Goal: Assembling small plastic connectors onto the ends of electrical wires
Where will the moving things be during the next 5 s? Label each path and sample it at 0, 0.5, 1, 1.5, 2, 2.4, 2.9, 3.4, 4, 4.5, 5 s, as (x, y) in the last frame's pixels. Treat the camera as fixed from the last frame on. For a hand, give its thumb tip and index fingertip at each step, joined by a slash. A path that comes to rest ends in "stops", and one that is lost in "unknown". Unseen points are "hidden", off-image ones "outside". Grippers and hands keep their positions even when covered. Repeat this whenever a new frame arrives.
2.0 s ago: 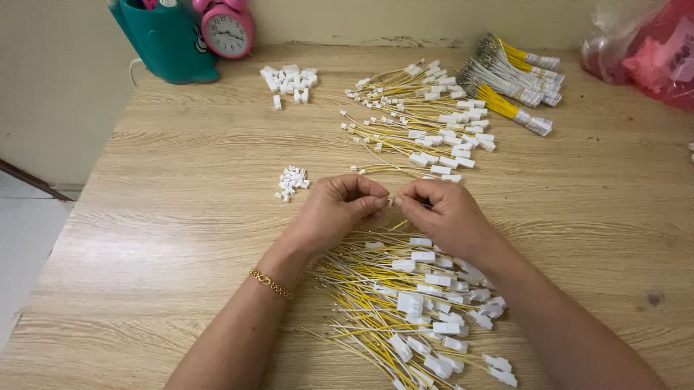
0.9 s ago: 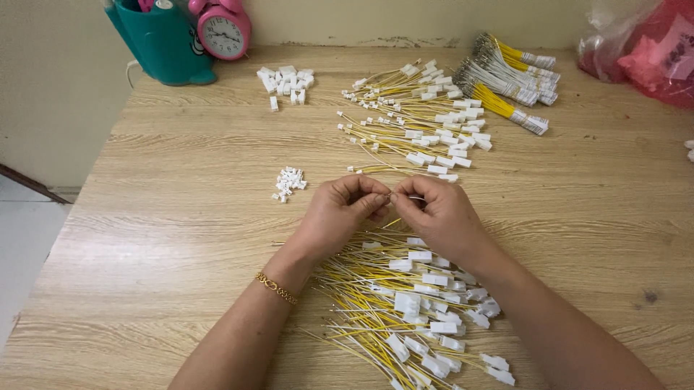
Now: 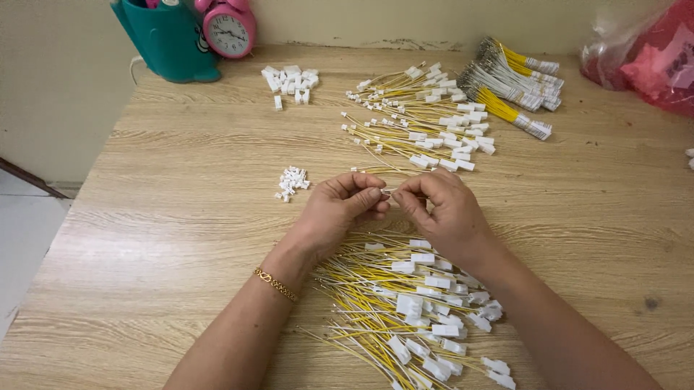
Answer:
yellow and white wire pair with white plug: (414, 195) (415, 196) (416, 197) (417, 196) (415, 196) (396, 189) stops
yellow and white wire pair with white plug: (377, 237) (377, 237) (377, 237) (377, 237) (377, 237) (377, 237) (389, 256) (400, 247) (394, 266) (353, 290) (405, 245)
tiny white plastic connector: (383, 192) (384, 193) (387, 196) (388, 196) (391, 195) (353, 189) stops
left hand: (379, 192)/(381, 187) (377, 193)/(381, 189) (381, 195)/(385, 192) (381, 195)/(383, 190) (385, 192)/(386, 187) (373, 187)/(361, 152) (404, 225)/(413, 212) (406, 240)/(407, 232) (415, 221)/(418, 219) (418, 220)/(424, 227) (375, 212)/(373, 223)
right hand: (398, 196)/(401, 198) (399, 197)/(405, 201) (404, 194)/(410, 202) (401, 195)/(405, 205) (398, 196)/(406, 200) (429, 214)/(426, 201) (440, 249)/(441, 243) (429, 230)/(436, 225) (443, 229)/(436, 208) (423, 227)/(416, 211) (479, 221)/(478, 199)

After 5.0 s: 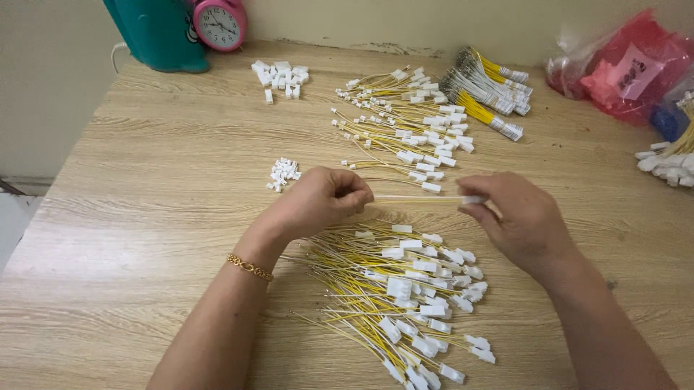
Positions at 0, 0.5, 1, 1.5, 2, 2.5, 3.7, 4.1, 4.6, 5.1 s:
yellow and white wire pair with white plug: (419, 199) (405, 193) (413, 187) (422, 188) (416, 186) (423, 184) (423, 186) (424, 185) (423, 185) (425, 177)
tiny white plastic connector: hidden hidden (295, 172) (331, 180) (370, 188) (373, 189) (376, 194) (376, 195) (380, 197) (374, 185)
left hand: (367, 198)/(365, 209) (372, 198)/(373, 195) (294, 180)/(299, 167) (303, 178)/(303, 174) (367, 192)/(368, 184) (373, 196)/(371, 185) (374, 199)/(375, 190) (376, 202)/(376, 191) (379, 202)/(379, 192) (370, 187)/(371, 180)
right hand: (463, 207)/(463, 187) (383, 202)/(377, 203) (392, 200)/(388, 203) (390, 202)/(387, 202) (394, 197)/(392, 201) (394, 198)/(393, 206) (392, 202)/(396, 211) (393, 199)/(396, 210) (390, 199)/(394, 205) (391, 192)/(390, 196)

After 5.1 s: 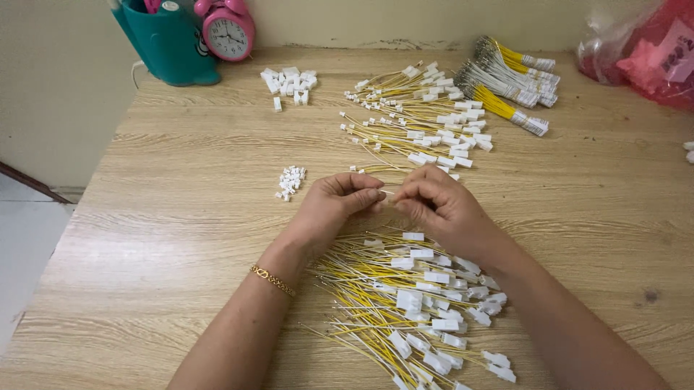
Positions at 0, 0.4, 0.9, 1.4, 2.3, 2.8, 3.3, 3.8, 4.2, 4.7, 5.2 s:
right hand: (398, 201)/(398, 204) (401, 199)/(404, 205) (402, 197)/(410, 207) (403, 199)/(407, 208) (403, 198)/(402, 204) (403, 200)/(408, 210) (402, 199)/(412, 211) (402, 199)/(409, 208) (401, 198)/(407, 210) (402, 201)/(409, 206) (401, 194)/(405, 202)

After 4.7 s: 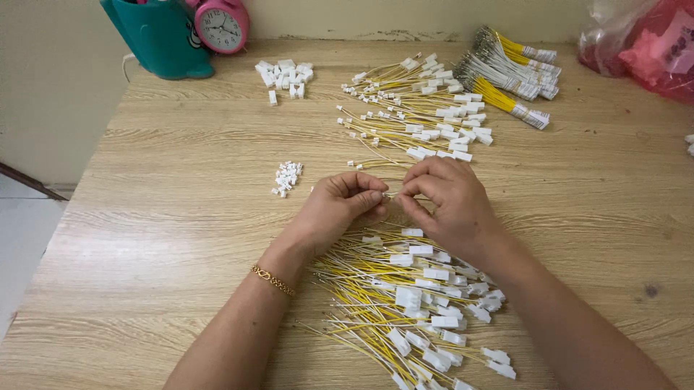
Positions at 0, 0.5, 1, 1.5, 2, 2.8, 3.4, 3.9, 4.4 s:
yellow and white wire pair with white plug: (416, 195) (415, 195) (415, 194) (415, 193) (416, 194) (398, 173) (400, 179) stops
tiny white plastic connector: (384, 194) (387, 191) (387, 189) (387, 188) (390, 191) (355, 171) (352, 185) stops
left hand: (382, 195)/(383, 191) (383, 190)/(387, 186) (384, 188)/(385, 184) (384, 187)/(386, 182) (386, 189)/(388, 185) (351, 163)/(353, 157) (210, 76)/(217, 54) (145, 144)/(149, 116) (187, 133)/(193, 120)
right hand: (400, 196)/(408, 202) (400, 189)/(404, 197) (397, 191)/(401, 195) (400, 187)/(402, 192) (401, 188)/(403, 195) (418, 180)/(414, 170) outside outside outside

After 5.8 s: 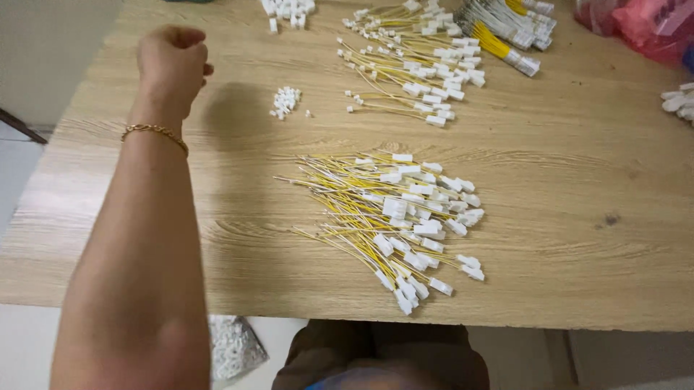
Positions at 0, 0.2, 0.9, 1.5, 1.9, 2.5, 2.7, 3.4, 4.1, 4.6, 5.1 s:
yellow and white wire pair with white plug: hidden (389, 229) (415, 143) (410, 123) (411, 124) (407, 122) (410, 125) (413, 120) (415, 115) (414, 119) (413, 122)
tiny white plastic connector: hidden hidden hidden hidden hidden hidden hidden (366, 99) (380, 118) (383, 121) (387, 125)
left hand: (198, 49)/(209, 36) (273, 64)/(287, 50) (409, 132)/(407, 110) (414, 130)/(416, 128) (379, 123)/(382, 122) (337, 105)/(344, 90) (295, 102)/(296, 94) (363, 107)/(366, 99) (377, 118)/(381, 109) (380, 123)/(383, 114) (382, 126)/(385, 119)
right hand: (345, 343)/(332, 335) (424, 248)/(426, 236) (454, 160)/(452, 155) (458, 134)/(449, 128) (454, 123)/(455, 114) (393, 125)/(390, 125) (396, 128)/(395, 129) (393, 120)/(392, 119) (402, 113)/(399, 117) (403, 119)/(405, 125) (396, 120)/(399, 130)

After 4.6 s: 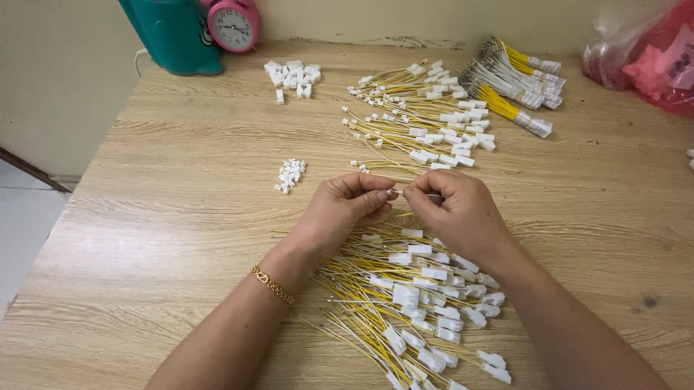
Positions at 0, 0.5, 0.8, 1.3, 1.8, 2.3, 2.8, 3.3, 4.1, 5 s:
yellow and white wire pair with white plug: (423, 196) (421, 199) (417, 187) (415, 189) (416, 193) (419, 193) (419, 193) (403, 182) stops
yellow and white wire pair with white plug: (374, 230) (374, 230) (374, 230) (374, 230) (374, 230) (374, 230) (374, 230) (373, 230) (402, 200) (410, 190)
tiny white plastic connector: (390, 193) (395, 196) (383, 184) (383, 187) (384, 190) (388, 193) (391, 193) (366, 174) hidden hidden
left hand: (387, 195)/(390, 185) (389, 198)/(392, 189) (379, 187)/(381, 177) (379, 187)/(381, 179) (381, 190)/(383, 184) (384, 193)/(386, 186) (388, 193)/(390, 187) (370, 187)/(372, 158) (376, 174)/(389, 184) (375, 193)/(377, 200)
right hand: (411, 196)/(413, 203) (404, 198)/(407, 207) (405, 187)/(399, 186) (397, 196)/(396, 202) (403, 196)/(405, 209) (402, 198)/(407, 210) (402, 195)/(404, 206) (408, 238)/(413, 232) (434, 203)/(428, 187) (423, 209)/(417, 173)

